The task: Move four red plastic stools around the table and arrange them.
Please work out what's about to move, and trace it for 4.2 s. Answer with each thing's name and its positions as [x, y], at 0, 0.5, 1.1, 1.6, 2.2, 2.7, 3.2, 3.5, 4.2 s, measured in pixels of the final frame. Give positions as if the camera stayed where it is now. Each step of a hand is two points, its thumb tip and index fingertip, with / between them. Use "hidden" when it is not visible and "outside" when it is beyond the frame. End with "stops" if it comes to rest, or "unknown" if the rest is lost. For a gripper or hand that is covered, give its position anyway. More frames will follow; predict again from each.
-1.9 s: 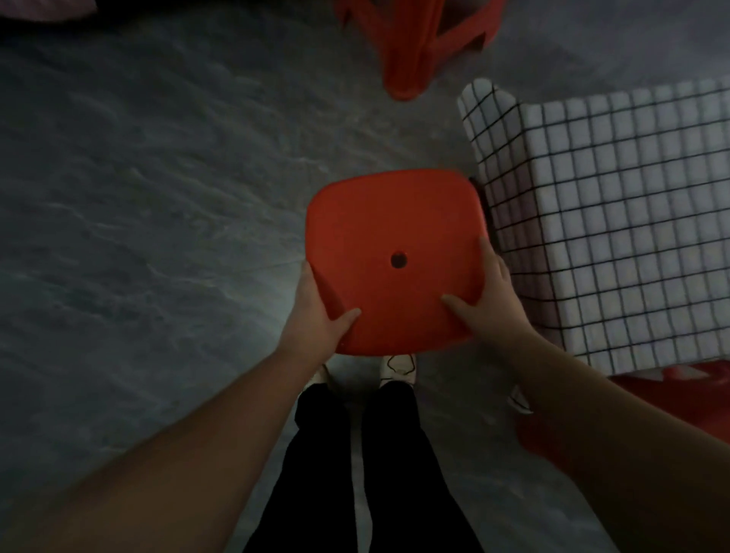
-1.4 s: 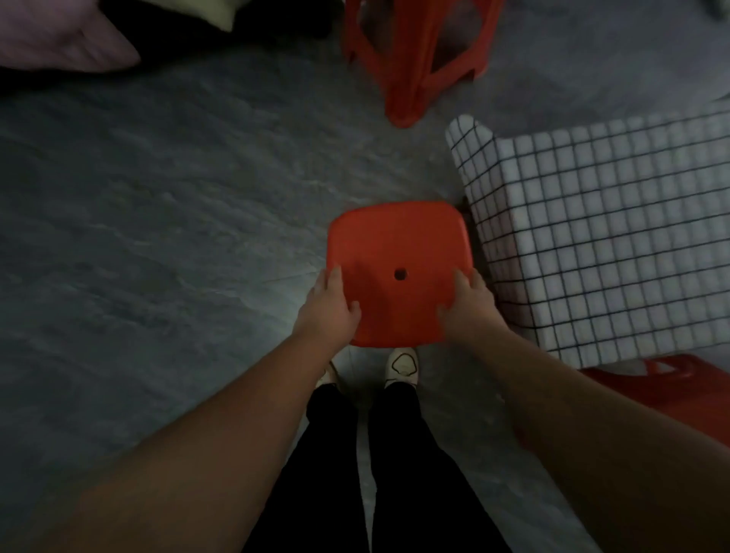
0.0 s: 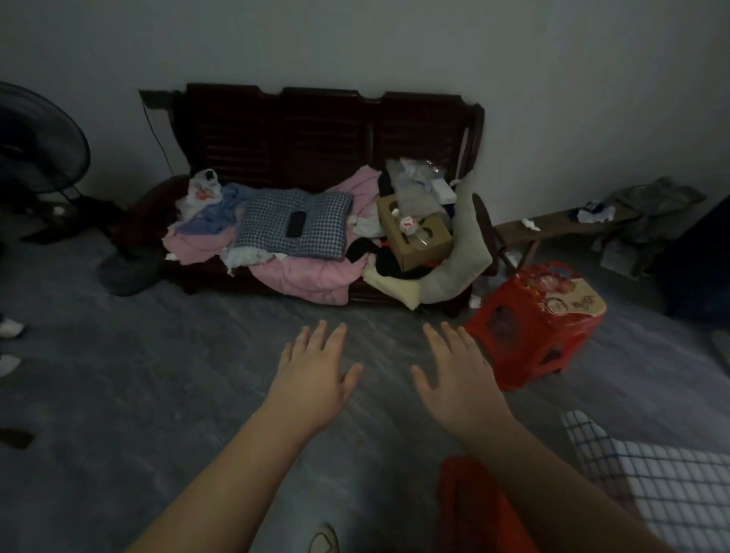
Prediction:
red stool with floral seat: [545, 317] [545, 317] [545, 317] [545, 317] [541, 317] [530, 330] [605, 285] [650, 265] outside
left hand: [360, 362]/[340, 318] [378, 273]/[371, 242] [514, 190]/[510, 174] [570, 201]/[574, 192] [547, 260]/[544, 253] [541, 277]/[536, 267] [613, 205]/[610, 199] [654, 174]/[651, 169] outside
right hand: [412, 362]/[429, 318] [425, 285]/[449, 258] [550, 206]/[571, 195] [602, 219]/[621, 229] [579, 284]/[589, 294] [570, 304]/[580, 316] [644, 239]/[665, 257] [694, 211]/[719, 229] outside

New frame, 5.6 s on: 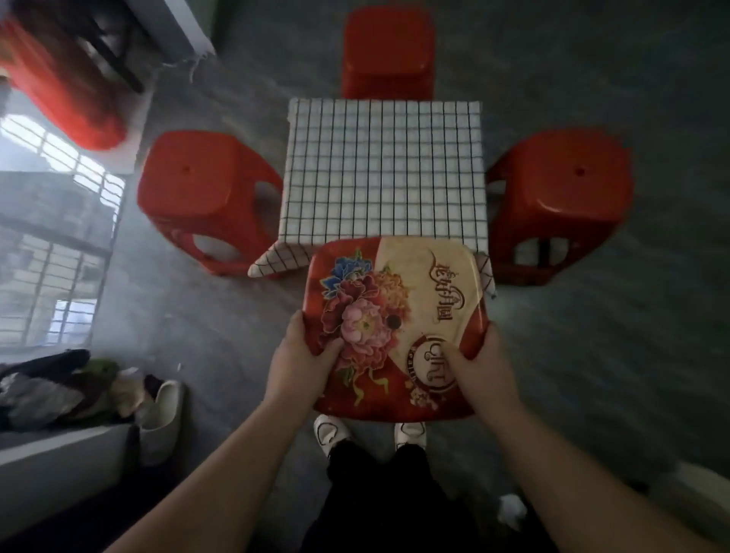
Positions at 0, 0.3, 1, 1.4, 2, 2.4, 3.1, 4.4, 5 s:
red stool with floral seat: [394, 325] [397, 335] [391, 334] [393, 332] [387, 365] [387, 382] [389, 394] [373, 375] [373, 375]
left hand: [341, 339]/[317, 313] [359, 340]/[338, 317] [357, 339]/[331, 318] [358, 354]/[340, 338] [348, 398]/[331, 380] [349, 419]/[328, 398] [347, 430]/[323, 411] outside outside
right hand: [443, 345]/[467, 327] [432, 349]/[451, 333] [419, 345]/[439, 331] [418, 362]/[439, 342] [410, 406]/[435, 387] [411, 428]/[438, 407] [415, 434]/[434, 418] outside outside

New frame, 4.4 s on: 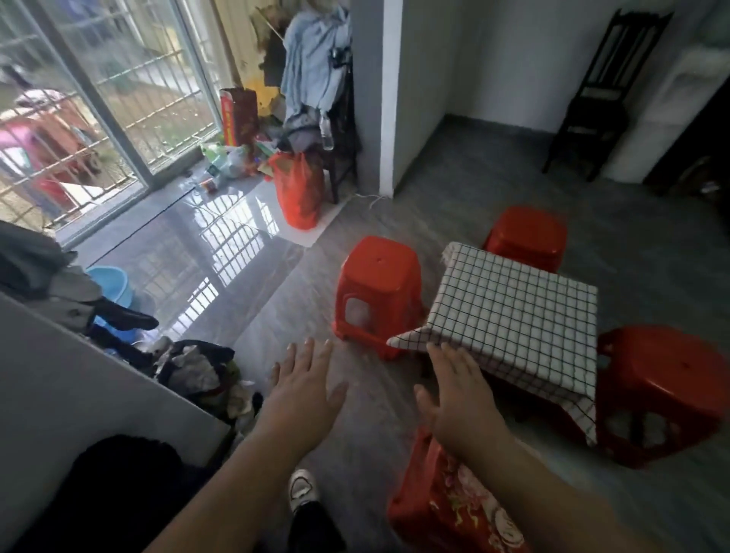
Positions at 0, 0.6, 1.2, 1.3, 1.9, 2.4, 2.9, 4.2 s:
plain red plastic stool: [379, 288] [379, 288] [379, 288] [379, 288] [379, 288] [379, 288] [379, 288] [364, 271]
left hand: [345, 374]/[326, 333] [234, 256]/[224, 229] [290, 151]/[283, 135] [302, 141]/[297, 127] [371, 107]/[387, 114] [366, 133]/[392, 142] [347, 167]/[368, 171] [358, 233]/[371, 234]
right hand: [417, 379]/[433, 337] [283, 257]/[305, 233] [328, 161]/[340, 142] [337, 148]/[350, 130] [388, 130]/[411, 130] [356, 143]/[375, 158] [331, 180]/[342, 194] [343, 258]/[347, 273]

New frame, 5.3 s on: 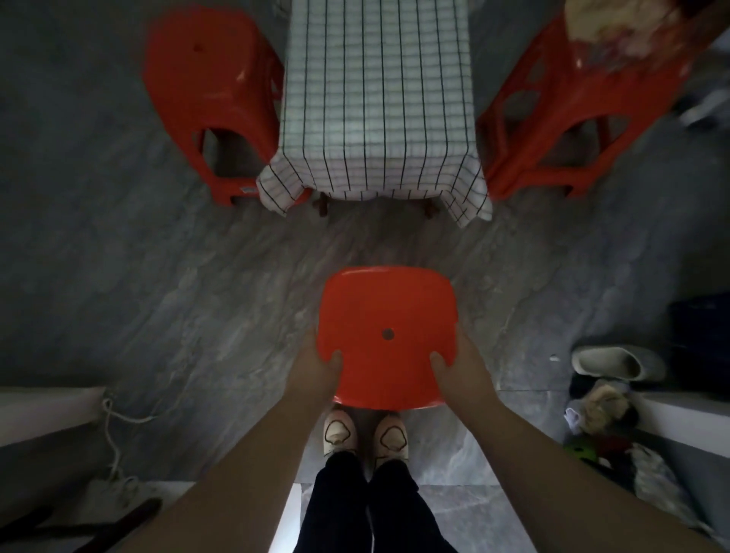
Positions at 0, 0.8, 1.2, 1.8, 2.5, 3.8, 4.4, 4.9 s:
plain red plastic stool: [388, 336] [398, 353] stops
right hand: [434, 352]/[447, 318] [83, 371]/[198, 80] unknown

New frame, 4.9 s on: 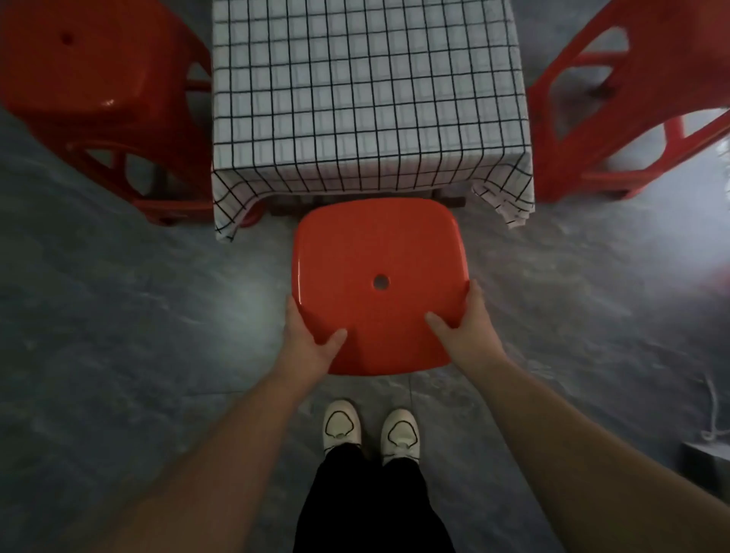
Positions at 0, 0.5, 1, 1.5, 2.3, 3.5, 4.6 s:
plain red plastic stool: [381, 285] [382, 300] [383, 370] [384, 383] [360, 384] stops
left hand: [349, 327]/[300, 292] [337, 366]/[294, 312] [336, 459]/[287, 401] [337, 478]/[293, 419] unknown
right hand: [423, 311]/[470, 276] [426, 357]/[476, 308] [430, 450]/[482, 396] [435, 470]/[482, 416] unknown

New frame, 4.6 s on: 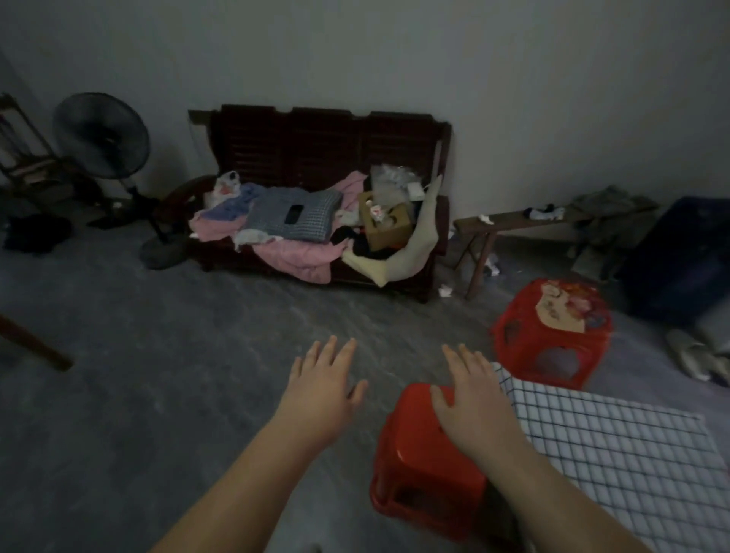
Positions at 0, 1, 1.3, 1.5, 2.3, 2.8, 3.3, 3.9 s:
plain red plastic stool: [428, 456] [428, 456] [428, 456] [428, 456] [428, 456] [439, 447] [405, 438] [392, 436]
left hand: [367, 376]/[351, 332] [454, 330]/[490, 315] [414, 343]/[450, 330] [407, 340]/[443, 329] [423, 381]/[443, 377] [423, 399]/[436, 390] [389, 390]/[403, 383] [377, 389]/[391, 379]
right hand: [433, 383]/[448, 341] [458, 379]/[505, 401] [398, 391]/[440, 420] [388, 379]/[428, 409] [419, 421]/[434, 449] [418, 443]/[431, 477] [383, 437]/[397, 468] [370, 435]/[381, 463]

